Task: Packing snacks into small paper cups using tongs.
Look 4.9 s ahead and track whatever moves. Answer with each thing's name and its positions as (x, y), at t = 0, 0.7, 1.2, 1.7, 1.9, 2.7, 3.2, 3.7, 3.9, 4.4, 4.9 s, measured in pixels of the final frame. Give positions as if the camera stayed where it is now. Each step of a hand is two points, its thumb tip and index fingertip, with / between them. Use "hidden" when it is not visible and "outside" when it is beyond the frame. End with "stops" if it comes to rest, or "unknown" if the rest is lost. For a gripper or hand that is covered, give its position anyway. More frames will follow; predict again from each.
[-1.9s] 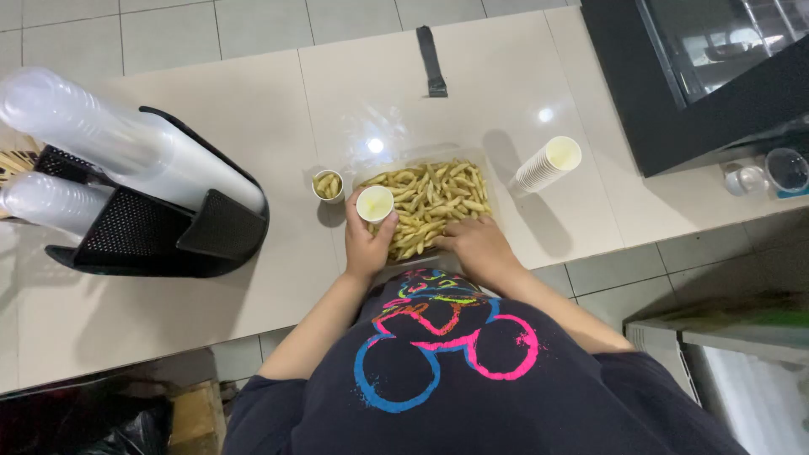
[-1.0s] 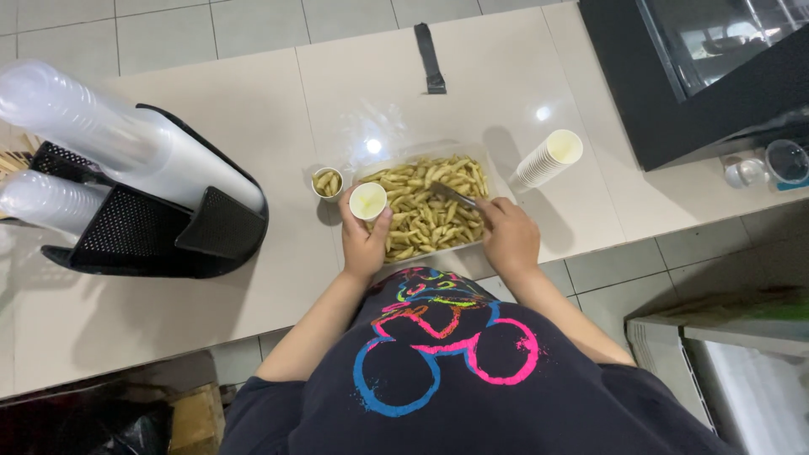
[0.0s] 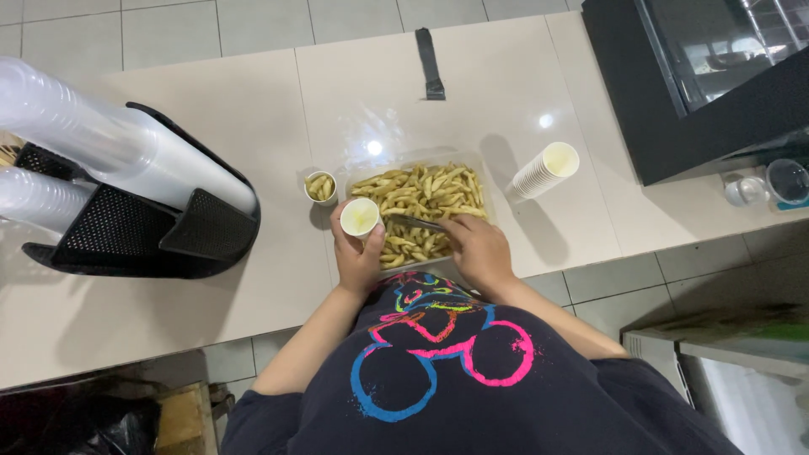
metal tongs: (420, 224) (437, 195) (430, 227) (427, 187) (428, 191) (440, 207) (431, 218) (422, 228) (435, 217) (477, 183) (433, 224)
right hand: (454, 242)/(441, 221) (463, 215)/(446, 196) (463, 233)/(450, 225) (455, 211)/(448, 184) (456, 213)/(446, 187) (469, 219)/(459, 201) (447, 248)/(433, 240) (455, 247)/(440, 225) (463, 238)/(454, 219) (500, 203)/(494, 188) (465, 241)/(450, 223)

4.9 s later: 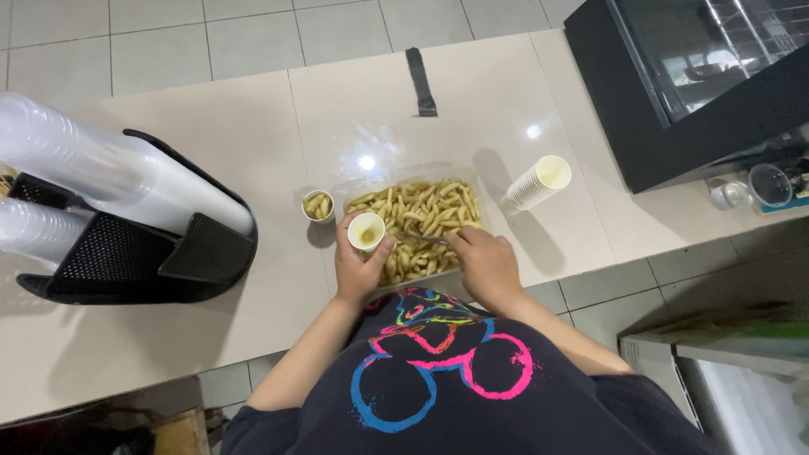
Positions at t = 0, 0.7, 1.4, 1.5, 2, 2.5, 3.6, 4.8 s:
metal tongs: (431, 239) (410, 264) (419, 235) (435, 222) (444, 195) (417, 236) (449, 213) (421, 236)
right hand: (464, 255)/(447, 237) (429, 275)/(418, 257) (449, 254)/(439, 239) (461, 242)/(453, 226) (466, 212)/(461, 195) (451, 248)/(435, 232) (477, 230)/(473, 214) (451, 251)/(439, 236)

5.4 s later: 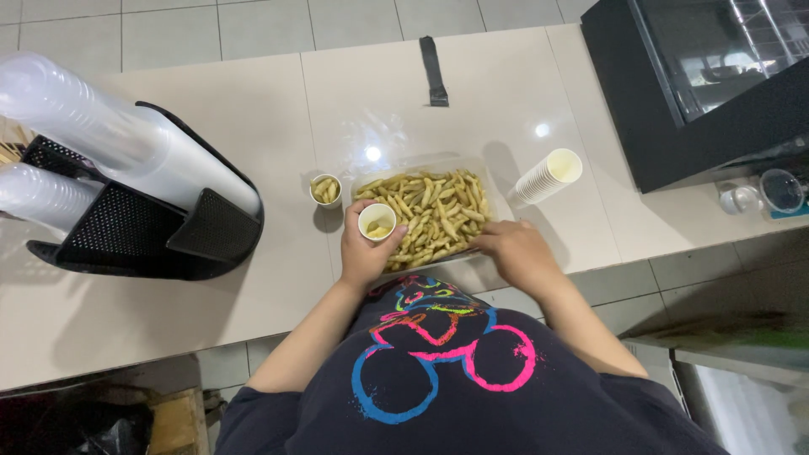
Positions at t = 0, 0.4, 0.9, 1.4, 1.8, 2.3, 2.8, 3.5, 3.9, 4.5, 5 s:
metal tongs: (460, 253) (433, 251) (457, 203) (454, 212) (434, 236) (451, 213) (435, 211) (445, 205) (421, 218) (449, 255) (415, 244)
right hand: (490, 249)/(473, 245) (466, 255)/(446, 243) (483, 225)/(473, 206) (478, 234)/(470, 217) (464, 249)/(455, 234) (471, 230)/(468, 214) (454, 230)/(455, 215) (469, 222)/(466, 210) (449, 235)/(444, 216) (473, 256)/(460, 246) (432, 264)/(424, 240)

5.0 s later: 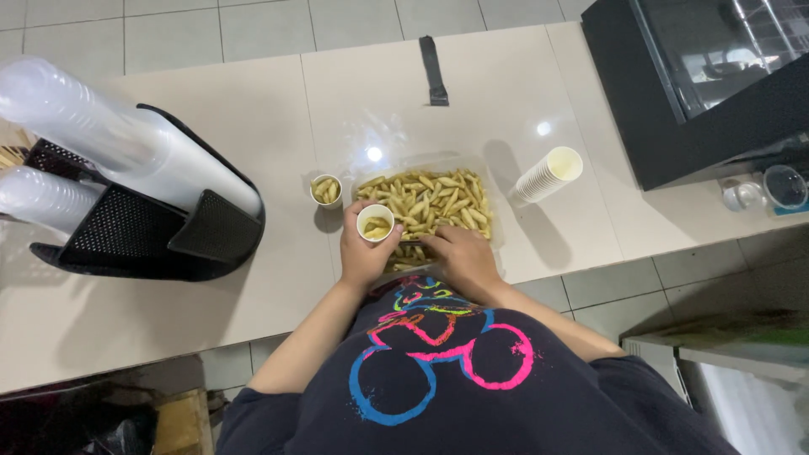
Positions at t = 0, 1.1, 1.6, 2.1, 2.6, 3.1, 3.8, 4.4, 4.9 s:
metal tongs: (415, 243) (460, 208) (473, 194) (428, 245) (476, 194) (463, 192) (441, 213) (430, 260) (425, 241)
right hand: (432, 263)/(424, 239) (483, 227)/(476, 210) (492, 215)/(487, 200) (454, 255)/(442, 242) (495, 209)/(493, 195) (486, 210)/(485, 199) (466, 230)/(462, 213) (460, 257)/(449, 248) (447, 254)/(436, 237)

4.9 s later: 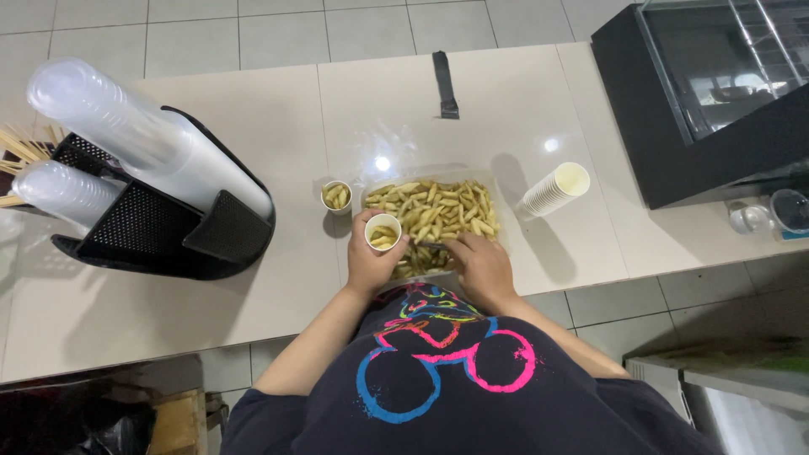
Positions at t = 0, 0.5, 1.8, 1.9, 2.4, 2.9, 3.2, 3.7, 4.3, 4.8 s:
metal tongs: (434, 246) (473, 204) (435, 234) (433, 240) (479, 201) (448, 188) (457, 194) (432, 216) (462, 256) (427, 257)
right hand: (455, 261)/(444, 244) (493, 227)/(491, 213) (458, 248)/(454, 235) (459, 256)/(450, 239) (497, 218)/(497, 203) (477, 211)/(465, 187) (481, 217)/(474, 193) (461, 235)/(453, 211) (486, 253)/(474, 244) (455, 261)/(437, 252)

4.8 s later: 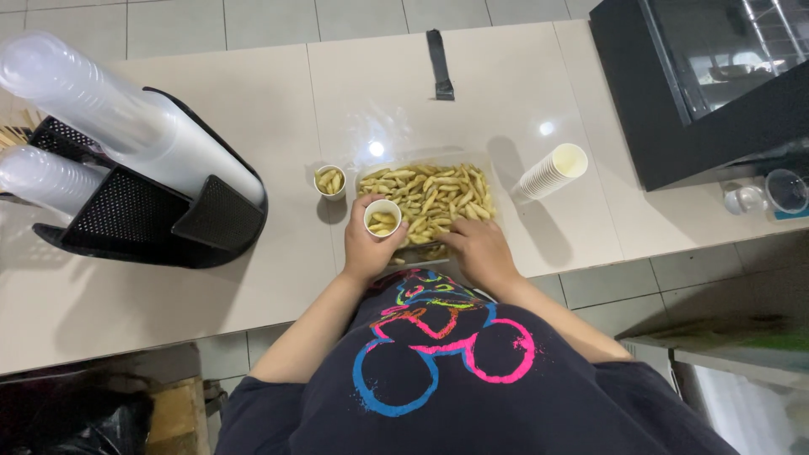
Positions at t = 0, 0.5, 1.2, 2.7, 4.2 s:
metal tongs: (426, 245) (465, 191) (413, 244) (440, 221) (495, 193)
right hand: (455, 248)/(437, 240) (487, 211)/(482, 195) (435, 252)/(422, 242) (462, 237)/(453, 220) (515, 215)/(515, 197)

